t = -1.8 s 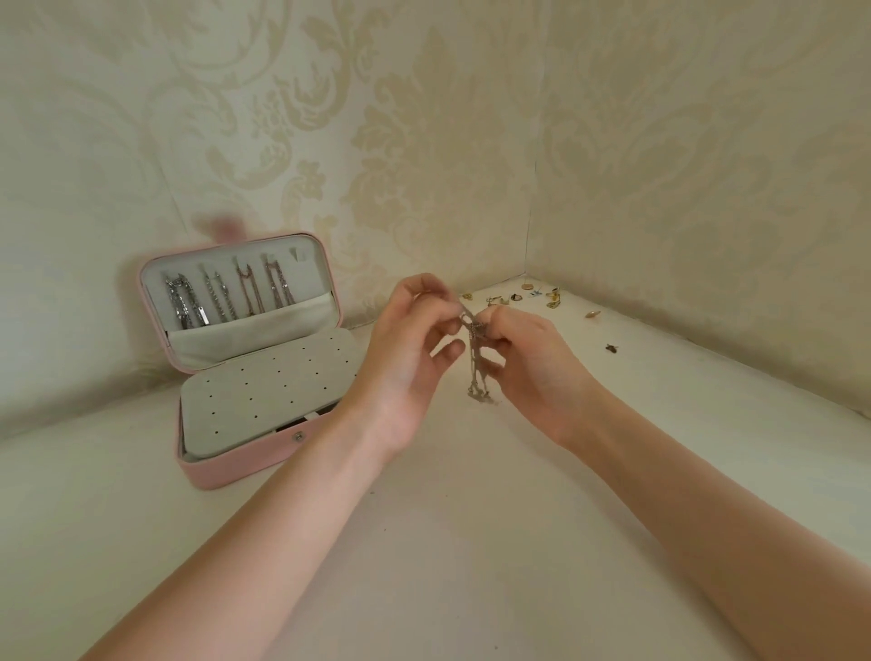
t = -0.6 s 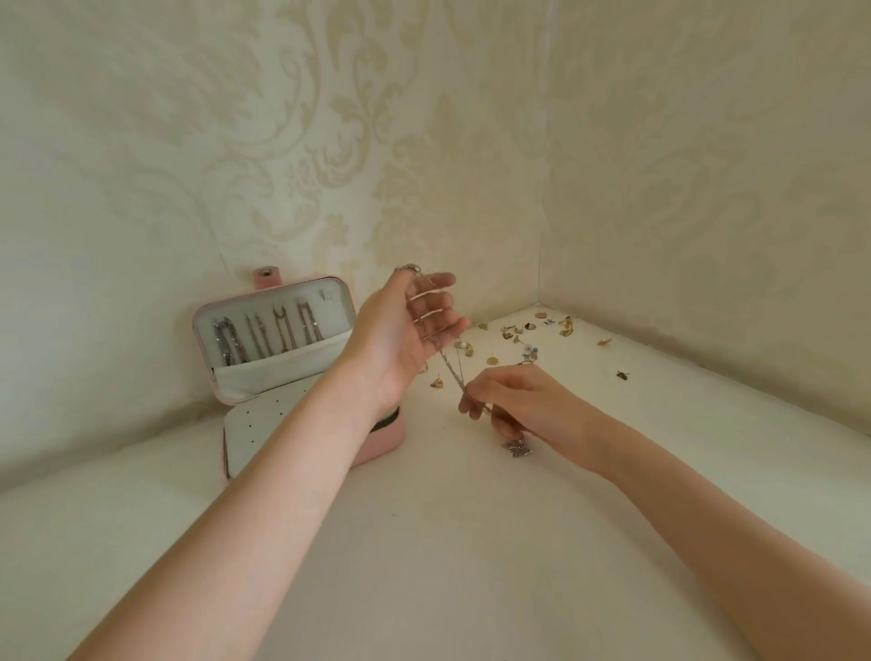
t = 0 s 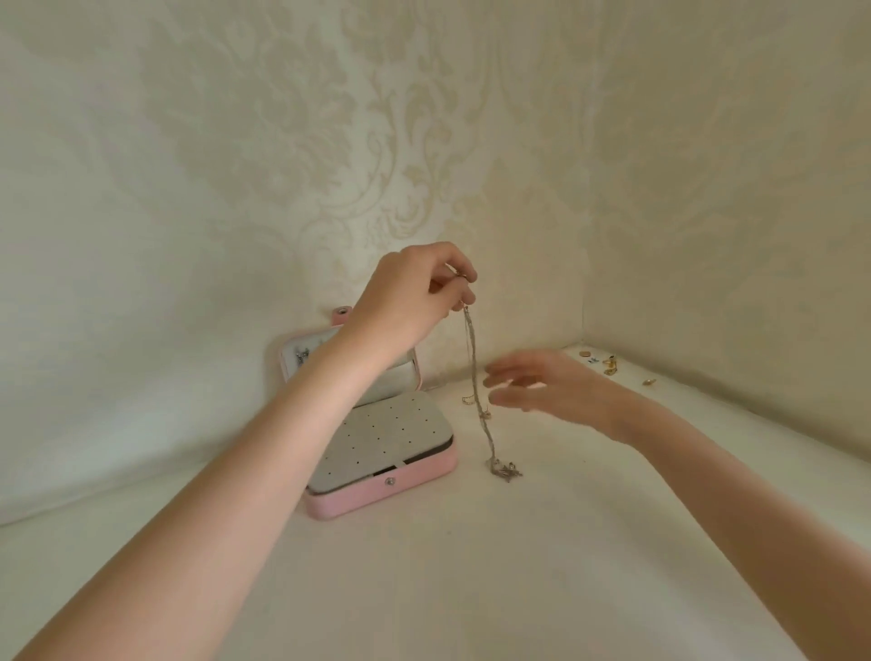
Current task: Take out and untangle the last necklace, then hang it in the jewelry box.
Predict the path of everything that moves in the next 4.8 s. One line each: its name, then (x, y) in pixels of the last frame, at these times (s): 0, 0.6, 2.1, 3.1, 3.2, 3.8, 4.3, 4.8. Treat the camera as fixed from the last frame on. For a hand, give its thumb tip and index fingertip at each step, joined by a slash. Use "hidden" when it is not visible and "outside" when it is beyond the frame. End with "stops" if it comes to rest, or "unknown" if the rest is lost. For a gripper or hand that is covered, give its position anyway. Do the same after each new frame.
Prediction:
silver chain necklace: (478, 393) (406, 288) (379, 398) (375, 320) (374, 321) (389, 343) (393, 328) (388, 321)
left hand: (457, 277)/(475, 278) (415, 316)/(436, 331) (373, 356)/(382, 343) (365, 351)/(364, 358) (365, 351)/(366, 356) (374, 360)/(369, 376) (386, 323)/(384, 335) (373, 323)/(365, 352)
right hand: (486, 394)/(476, 374) (412, 174)/(399, 197) (372, 365)/(361, 369) (375, 288)/(377, 299) (371, 292)/(375, 300) (379, 327)/(386, 332) (388, 322)/(394, 325) (385, 304)/(407, 314)

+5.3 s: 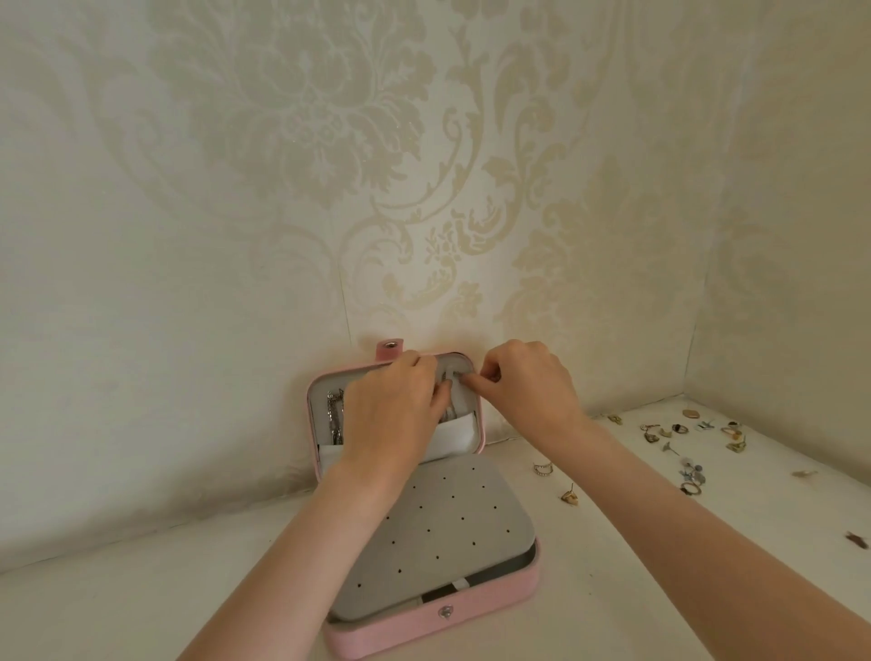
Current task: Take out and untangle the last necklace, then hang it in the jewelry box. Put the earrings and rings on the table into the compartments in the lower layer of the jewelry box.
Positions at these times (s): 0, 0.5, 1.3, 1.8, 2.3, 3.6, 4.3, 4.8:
silver chain necklace: (456, 377) (458, 384) (457, 377) (465, 396) (449, 413) (479, 406) hidden hidden
gray perforated divider panel: (435, 532) (435, 532) (435, 532) (435, 532) (435, 532) (499, 522) (428, 430) (426, 480)
heart-shaped ring: (569, 497) (569, 497) (569, 497) (569, 497) (569, 497) (569, 497) (569, 497) (522, 509)
left hand: (443, 379)/(425, 392) (455, 391)/(452, 383) (434, 376)/(423, 382) (438, 417)/(423, 412) (438, 423)/(426, 423) (495, 526)/(509, 497) (398, 475)/(426, 422) (354, 481)/(377, 467)
right hand: (459, 365)/(482, 380) (458, 377)/(456, 379) (463, 379)/(484, 397) (476, 385)/(476, 385) (462, 383)/(453, 386) (506, 535)/(491, 458) (561, 440)/(547, 445) (570, 494)/(565, 499)

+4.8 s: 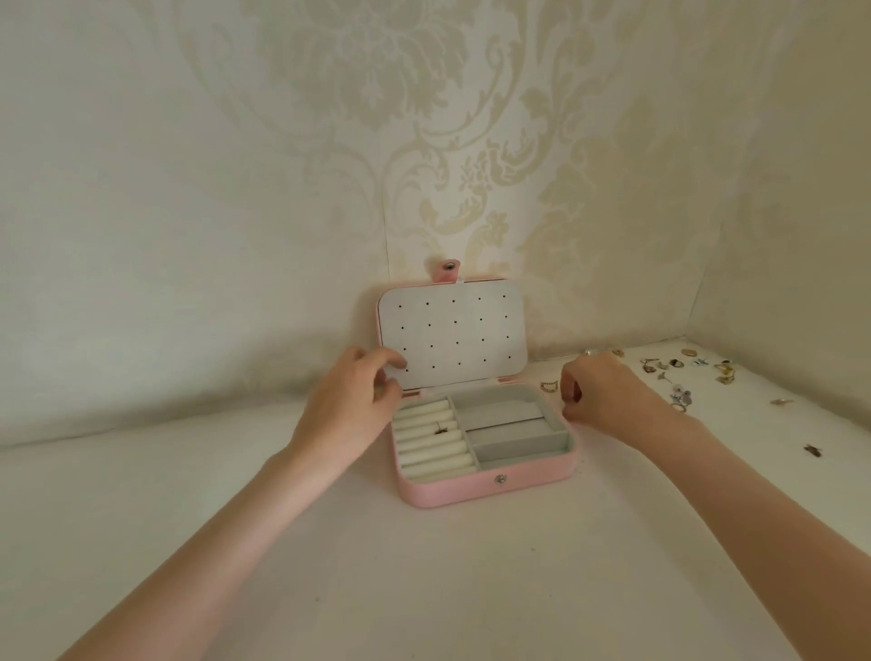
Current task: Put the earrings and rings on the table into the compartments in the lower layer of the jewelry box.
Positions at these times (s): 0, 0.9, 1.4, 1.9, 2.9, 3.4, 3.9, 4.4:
heart-shaped ring: (528, 412) (444, 421) (439, 425) (443, 438) stops
small dark-topped ring: (441, 431) (441, 431) (441, 431) (453, 434) (478, 441) (471, 411) (436, 424) (438, 424)
left hand: (388, 376)/(408, 368) (431, 408)/(452, 413) (429, 411)/(445, 408) (428, 413)/(446, 408) (454, 437)/(457, 435) (443, 415)/(447, 416) (434, 421)/(431, 410) (433, 417)/(435, 410)
right hand: (570, 404)/(565, 408) (439, 418)/(441, 415) (436, 421)/(441, 422) (442, 436)/(446, 439) (481, 448)/(470, 443) (471, 411)/(465, 416) (433, 425)/(431, 425) (434, 416)/(433, 416)

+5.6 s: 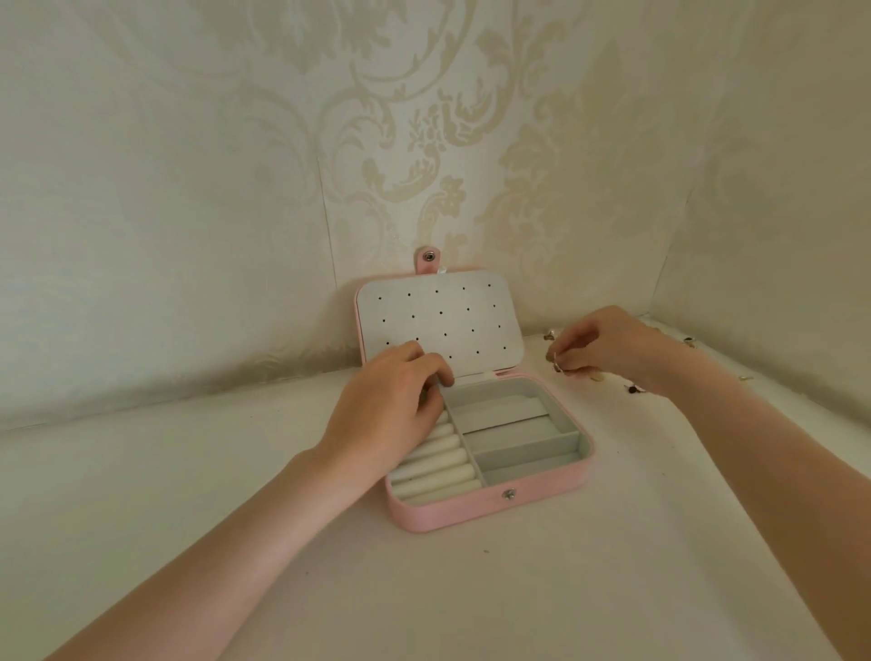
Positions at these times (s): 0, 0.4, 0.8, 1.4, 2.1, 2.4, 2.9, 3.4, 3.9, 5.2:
thin gold ring: (558, 365) (465, 344) (437, 370) (428, 393) (432, 403) (429, 401) (446, 408) stops
gold pearl earring: hidden hidden hidden hidden hidden hidden hidden (558, 337) (541, 373) (525, 443)
left hand: (436, 381)/(453, 379) (457, 340)/(466, 348) (437, 376)/(436, 364) (414, 390)/(424, 387) (421, 403)/(431, 400) (418, 406)/(429, 402) (442, 405)/(458, 402) (440, 398)/(458, 387) (494, 377)/(511, 373) (488, 375)/(496, 384)
right hand: (557, 369)/(550, 365) (465, 342)/(460, 337) (444, 377)/(436, 363) (430, 405)/(421, 389) (435, 406)/(428, 400) (443, 396)/(430, 398) (586, 311)/(561, 311) (570, 338)/(562, 337) (545, 376)/(537, 365) (582, 351)/(565, 345)

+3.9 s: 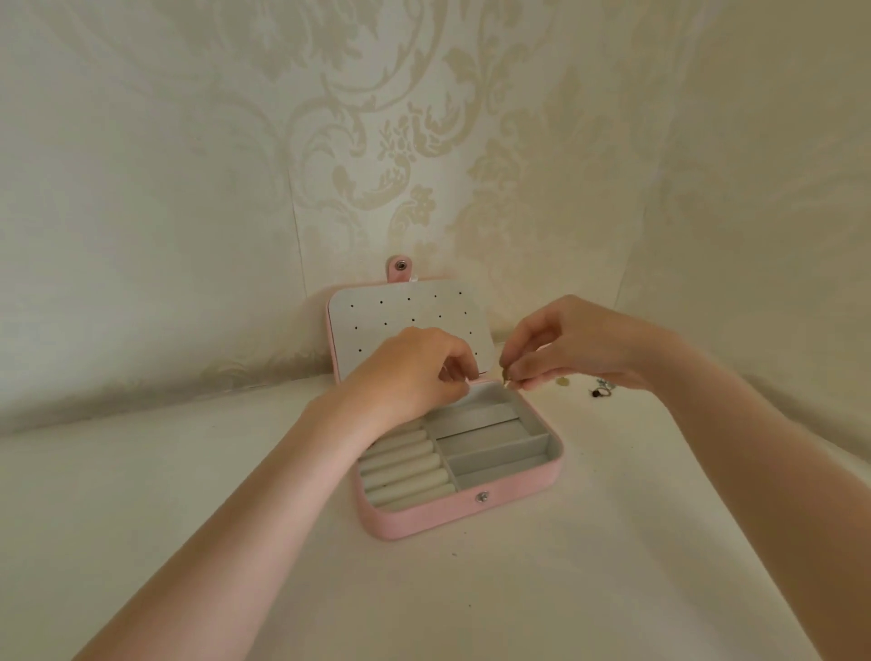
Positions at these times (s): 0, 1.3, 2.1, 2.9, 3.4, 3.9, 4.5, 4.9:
gold pearl earring: (508, 376) (493, 446) stops
ring with black square charm: (530, 369) (530, 369) (494, 376) (408, 453) (503, 367) (411, 451) (435, 418) (435, 418)
left hand: (464, 382)/(480, 378) (458, 379)/(466, 388) (497, 383)/(494, 382) (395, 412)/(410, 416) (429, 395)/(442, 400) (387, 407)/(405, 413) (401, 398)/(417, 405) (350, 355)/(341, 345)
right hand: (513, 380)/(504, 369) (548, 357)/(533, 351) (498, 374)/(486, 365) (396, 446)/(385, 444) (499, 362)/(490, 366) (400, 436)/(393, 447) (430, 437)/(417, 439) (527, 361)/(512, 356)

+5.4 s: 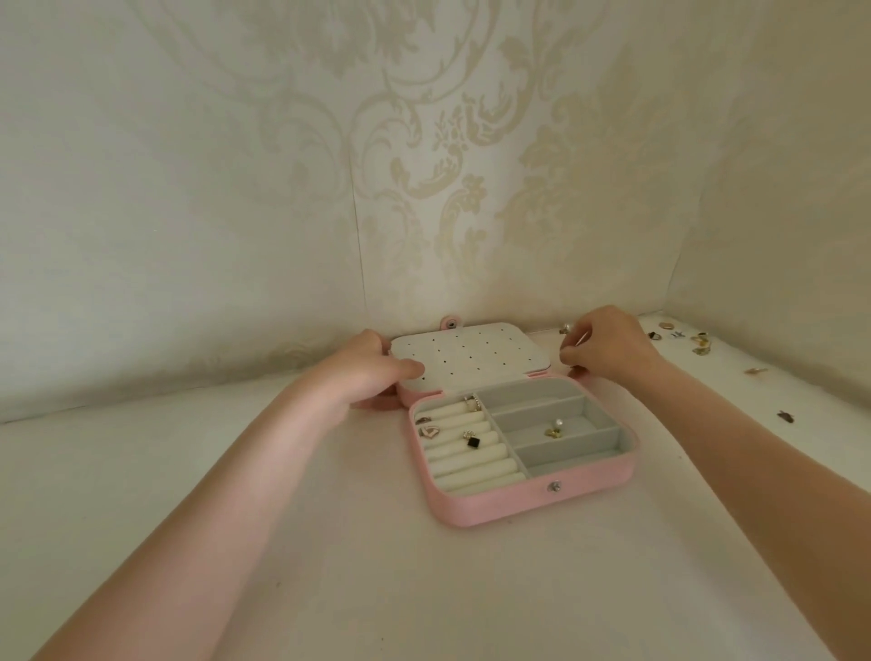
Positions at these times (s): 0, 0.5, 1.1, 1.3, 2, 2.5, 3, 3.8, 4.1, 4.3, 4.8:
pink jewelry box: (497, 409) (519, 362) (505, 351) stops
gray perforated divider panel: (468, 356) (500, 298) (489, 291) stops
ring with round black face: hidden hidden (513, 306) (476, 326) (453, 357) (451, 397) stops
small pearl earring: (565, 328) (565, 328) (565, 328) (565, 328) (565, 328) (565, 328) (565, 328) (567, 333) (578, 335) (570, 378) (570, 378)
left hand: (424, 369)/(416, 358) (438, 335)/(433, 295) (444, 313)/(451, 299) (470, 346)/(483, 336) (447, 365)/(461, 362) (437, 373)/(445, 363) (436, 373)/(448, 363) (465, 350)/(483, 356) (491, 347)/(510, 355) (505, 350)/(524, 356) (485, 332)/(507, 335)
right hand: (569, 357)/(561, 357) (591, 313)/(570, 309) (516, 304)/(504, 297) (479, 324)/(473, 309) (454, 365)/(446, 357) (453, 397)/(442, 396) (452, 393)/(443, 390) (574, 332)/(565, 331) (587, 338)/(567, 335) (591, 333)/(568, 313) (610, 329)/(597, 329)

